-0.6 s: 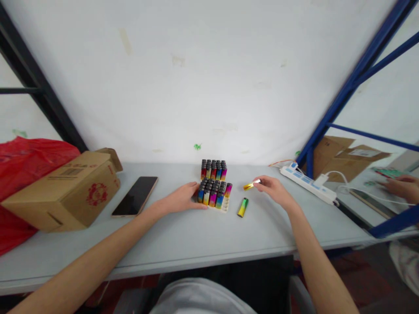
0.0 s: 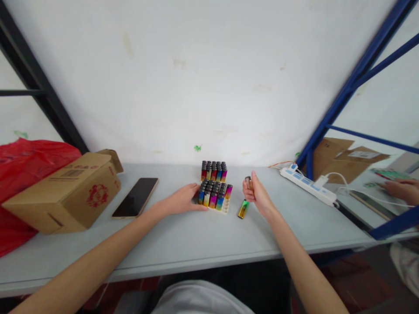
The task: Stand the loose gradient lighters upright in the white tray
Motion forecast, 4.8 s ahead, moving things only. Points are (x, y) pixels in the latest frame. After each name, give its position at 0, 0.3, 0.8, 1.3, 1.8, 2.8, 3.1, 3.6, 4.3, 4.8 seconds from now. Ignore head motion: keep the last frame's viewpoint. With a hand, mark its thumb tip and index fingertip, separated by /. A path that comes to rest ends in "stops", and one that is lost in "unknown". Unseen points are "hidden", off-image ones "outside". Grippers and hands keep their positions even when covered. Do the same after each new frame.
yellow-gold gradient lighter: (248, 183) (248, 187) (247, 186) (239, 189) (230, 193) stops
green-yellow gradient lighter: (243, 208) (243, 208) (243, 208) (243, 208) (243, 208) (249, 206) (248, 188) (249, 185) (248, 186) (239, 191)

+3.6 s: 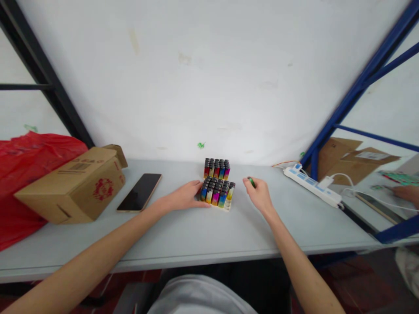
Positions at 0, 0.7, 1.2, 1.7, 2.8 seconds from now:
green-yellow gradient lighter: (252, 183) (251, 184) (241, 189) (230, 197) (227, 184)
white tray of lighters: (216, 194) (216, 194) (216, 194) (217, 195) (215, 185)
left hand: (210, 207)/(209, 192) (211, 206)/(210, 191) (211, 207)/(209, 190) (211, 207)/(209, 191) (211, 194)/(207, 179)
right hand: (244, 178)/(250, 191) (243, 181)/(249, 190) (238, 182)/(243, 191) (229, 195)/(235, 202) (224, 197)/(226, 188)

